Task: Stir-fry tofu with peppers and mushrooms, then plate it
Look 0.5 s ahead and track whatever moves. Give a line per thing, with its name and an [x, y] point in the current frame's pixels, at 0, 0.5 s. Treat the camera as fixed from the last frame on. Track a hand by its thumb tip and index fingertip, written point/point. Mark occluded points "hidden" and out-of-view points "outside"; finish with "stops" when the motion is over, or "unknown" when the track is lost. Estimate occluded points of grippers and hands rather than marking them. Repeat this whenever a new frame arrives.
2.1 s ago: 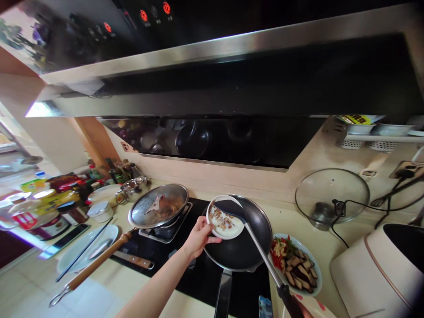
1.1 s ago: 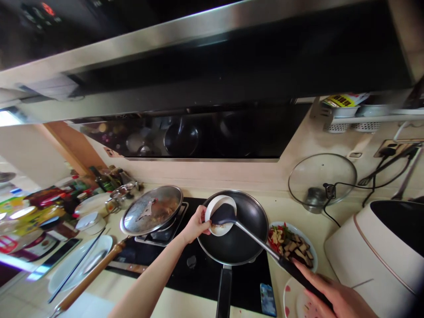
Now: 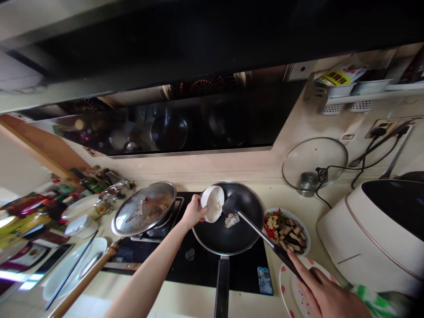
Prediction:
spatula with metal shaft and dark handle: [263, 237] [259, 224]
right hand: [306, 281]/[288, 253] [290, 257]/[282, 240]

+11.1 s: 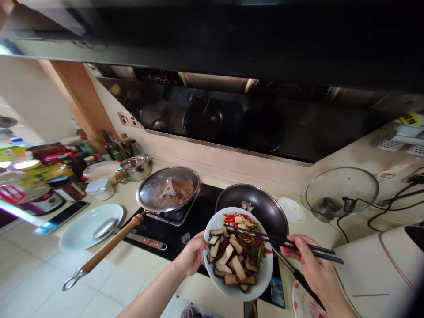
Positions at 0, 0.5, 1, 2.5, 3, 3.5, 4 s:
pale blue plate of sliced tofu: [238, 253] [241, 247] [238, 235] [244, 243] [237, 239] [232, 236] [231, 237]
pair of black chopsticks: [286, 242] [293, 240] [317, 242] [281, 234] [294, 241] [313, 243] [305, 250]
left hand: [208, 250]/[219, 232] [212, 246]/[220, 232] [212, 239]/[218, 226] [215, 242]/[222, 229] [211, 242]/[218, 227] [206, 241]/[213, 226] [206, 241]/[211, 227]
right hand: [297, 239]/[290, 238] [301, 236]/[293, 235] [328, 240]/[320, 238] [295, 232]/[288, 231] [309, 236]/[301, 236] [325, 242]/[317, 241] [314, 244]/[306, 243]

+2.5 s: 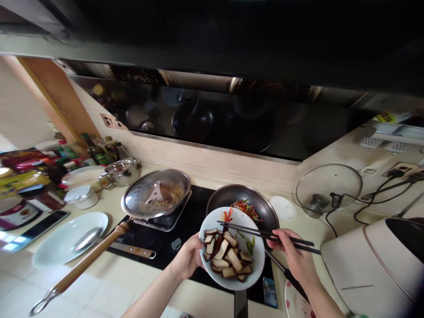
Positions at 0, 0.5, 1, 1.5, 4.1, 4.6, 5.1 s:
spatula with metal shaft and dark handle: [281, 267] [281, 267] [281, 267] [281, 267] [281, 267] [281, 267] [273, 260]
pale blue plate of sliced tofu: [232, 247] [226, 244] [220, 241] [218, 242] [295, 253] stops
pair of black chopsticks: [270, 235] [283, 242] [302, 242] [294, 250] [327, 304] [328, 314] outside
left hand: [204, 248]/[212, 233] [200, 247]/[207, 231] [195, 247]/[202, 231] [194, 247]/[201, 231] [311, 275]/[295, 254] unknown
right hand: [283, 233]/[277, 232] [297, 236]/[290, 236] [313, 241]/[306, 240] [302, 243]/[295, 243] outside outside [317, 314]/[297, 283]

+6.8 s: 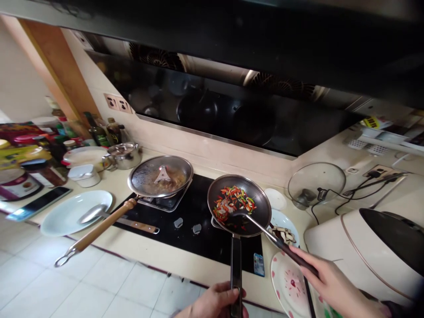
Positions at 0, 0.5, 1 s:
spatula with metal shaft and dark handle: [270, 236] [277, 239] [281, 233]
right hand: [302, 266]/[290, 247] [307, 265]/[293, 247] [310, 254]/[297, 239]

